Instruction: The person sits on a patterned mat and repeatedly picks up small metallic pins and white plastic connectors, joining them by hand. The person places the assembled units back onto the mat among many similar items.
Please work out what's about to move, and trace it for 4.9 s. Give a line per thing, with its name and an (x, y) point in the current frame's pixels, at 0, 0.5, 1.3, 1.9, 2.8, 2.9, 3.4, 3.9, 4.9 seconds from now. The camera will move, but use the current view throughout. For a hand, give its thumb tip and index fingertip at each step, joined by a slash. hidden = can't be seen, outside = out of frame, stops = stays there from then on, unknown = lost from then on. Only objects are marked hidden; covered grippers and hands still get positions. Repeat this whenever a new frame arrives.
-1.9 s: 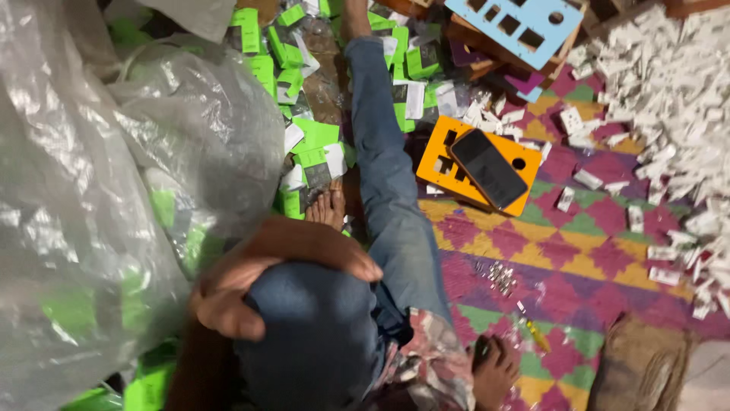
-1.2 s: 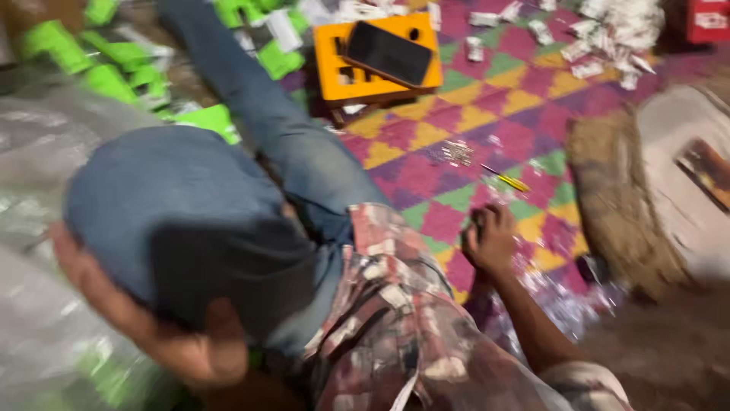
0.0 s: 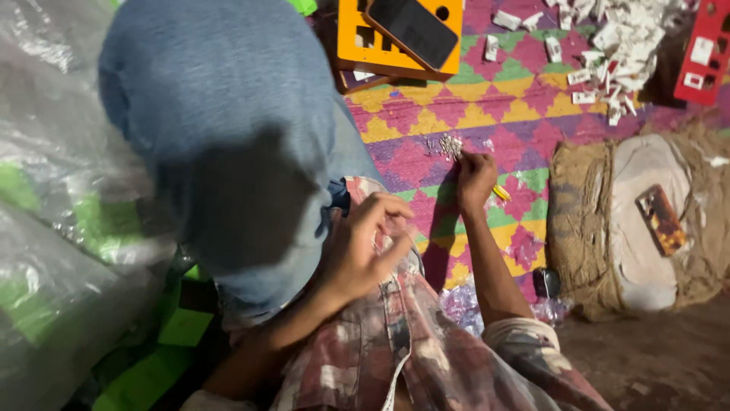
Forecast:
small metal pin: hidden hidden (384, 204) (376, 225) (374, 216) (374, 214) (374, 215) (375, 214) (364, 215)
left hand: (408, 232)/(405, 214) (375, 204)/(379, 217) (367, 217)/(370, 200) (364, 230)/(363, 226) (356, 219)/(355, 219) (355, 219)/(356, 220) (358, 218)/(358, 219) (363, 215)/(363, 216) (356, 210)/(358, 216)
right hand: (463, 157)/(465, 152) (463, 154)/(458, 149) (400, 196)/(401, 185) (392, 214)/(394, 212) (387, 218)/(383, 205) (389, 216)/(383, 204) (387, 217)/(383, 205) (388, 215)/(383, 206) (375, 217)/(372, 210)

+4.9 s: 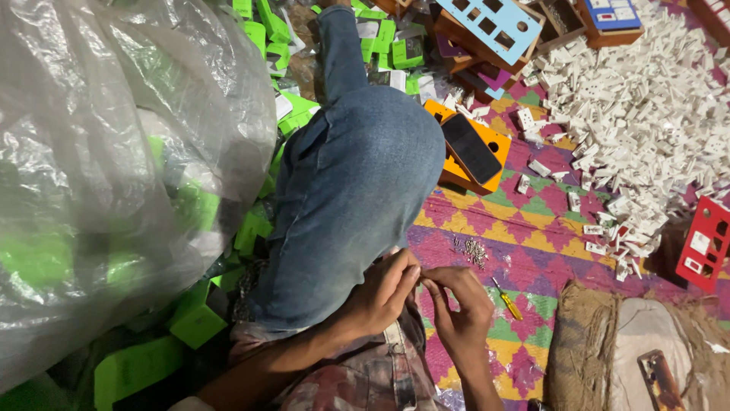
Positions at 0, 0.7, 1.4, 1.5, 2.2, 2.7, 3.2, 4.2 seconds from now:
small metal pin: hidden hidden hidden hidden hidden (452, 231) (425, 260) (423, 265)
left hand: (416, 269)/(413, 275) (424, 275)/(417, 282) (422, 268)/(419, 266) (423, 268)/(420, 265) (421, 268)/(417, 272) (426, 270)/(419, 275) (421, 266)/(421, 255) (421, 268)/(419, 270)
right hand: (428, 279)/(429, 272) (432, 285)/(439, 277) (472, 250)/(477, 251) (471, 251)/(476, 251) (459, 234)/(462, 229) (452, 231)/(455, 232) (433, 264)/(433, 259) (426, 269)/(427, 260)

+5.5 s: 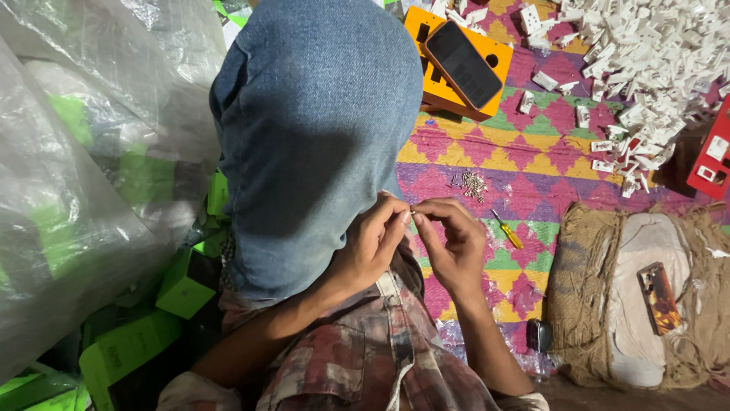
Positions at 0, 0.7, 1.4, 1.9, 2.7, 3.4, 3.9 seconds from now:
small metal pin: (412, 212) (410, 211) (409, 209) (408, 211) (401, 221) (400, 223) (407, 225)
left hand: (406, 215)/(405, 218) (406, 216)/(405, 218) (402, 215)/(404, 217) (404, 216)/(405, 218) (400, 216)/(397, 229) (397, 216)/(396, 236) (402, 220)/(397, 230)
right hand: (417, 217)/(416, 208) (416, 219)/(415, 210) (416, 220)/(417, 206) (414, 218)/(414, 208) (405, 228)/(412, 219) (403, 232)/(412, 223) (407, 234)/(418, 225)

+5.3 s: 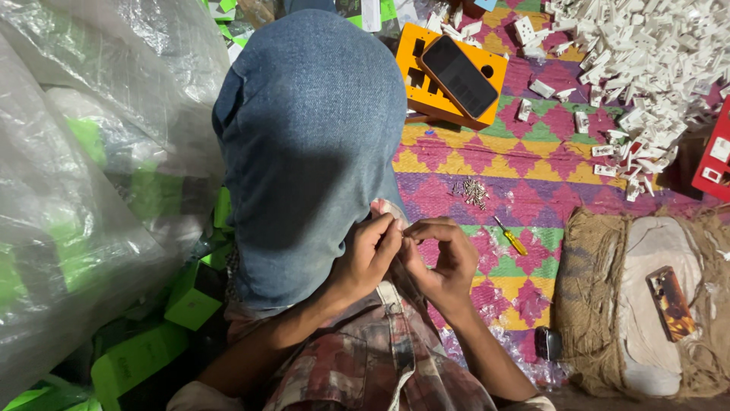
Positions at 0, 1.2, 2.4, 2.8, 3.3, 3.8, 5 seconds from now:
small metal pin: hidden hidden hidden (462, 195) (410, 221) stops
left hand: (399, 227)/(395, 236) (399, 219)/(399, 220) (401, 223)/(400, 226) (412, 230)/(410, 219) (405, 225)/(403, 223) stops
right hand: (405, 244)/(418, 234) (480, 193)/(488, 185) (486, 193)/(490, 195) (462, 200)/(461, 198) (416, 223)/(415, 218) (412, 222)/(410, 216) (409, 224)/(411, 215)

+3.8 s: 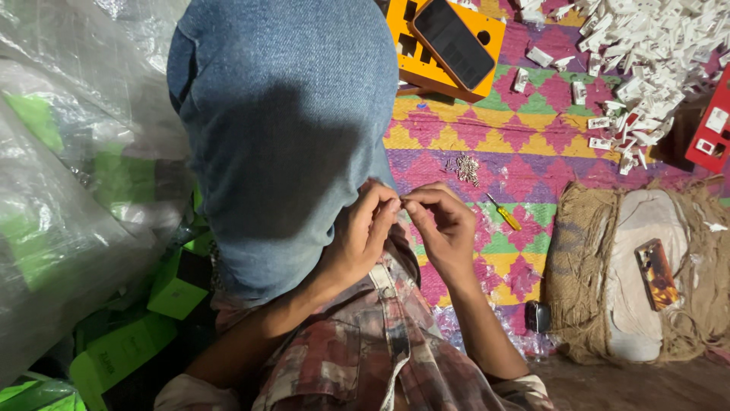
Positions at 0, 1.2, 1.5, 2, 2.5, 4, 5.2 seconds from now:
left hand: (396, 203)/(394, 205) (395, 206)/(394, 209) (393, 205)/(392, 209) (391, 204)/(390, 214) (396, 210)/(388, 220) (401, 211)/(395, 220) (402, 210)/(397, 219)
right hand: (407, 205)/(405, 198) (404, 206)/(406, 197) (405, 209)/(408, 203) (401, 212)/(406, 206) (475, 164)/(476, 166) (444, 195)/(466, 173) (471, 181)/(472, 177)

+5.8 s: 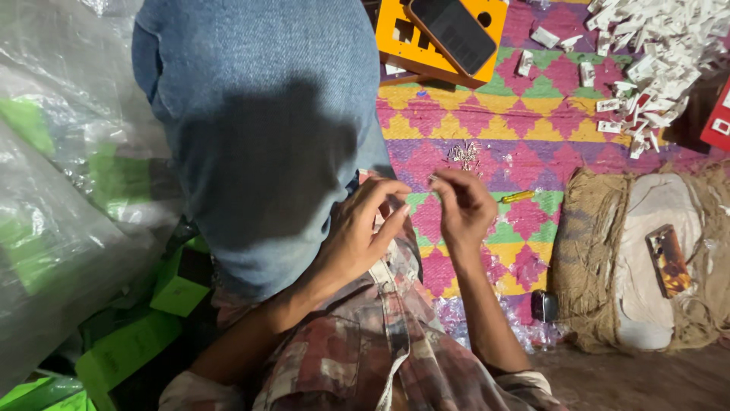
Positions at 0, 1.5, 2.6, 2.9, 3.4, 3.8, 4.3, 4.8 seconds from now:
small metal pin: (432, 178) (405, 205) hidden hidden hidden hidden hidden hidden
left hand: (405, 209)/(405, 193) (398, 203)/(392, 207) (399, 203)/(395, 197) (398, 204)/(394, 199) (402, 208)/(396, 205) (398, 205)/(396, 189) (391, 201)/(390, 194) (389, 198)/(390, 193)
right hand: (438, 182)/(439, 175) (411, 210)/(416, 202) (470, 162)/(474, 156) (469, 160)/(474, 160) (476, 163)/(479, 157) (409, 193)/(412, 190) (403, 198)/(406, 194) (402, 199)/(406, 188)

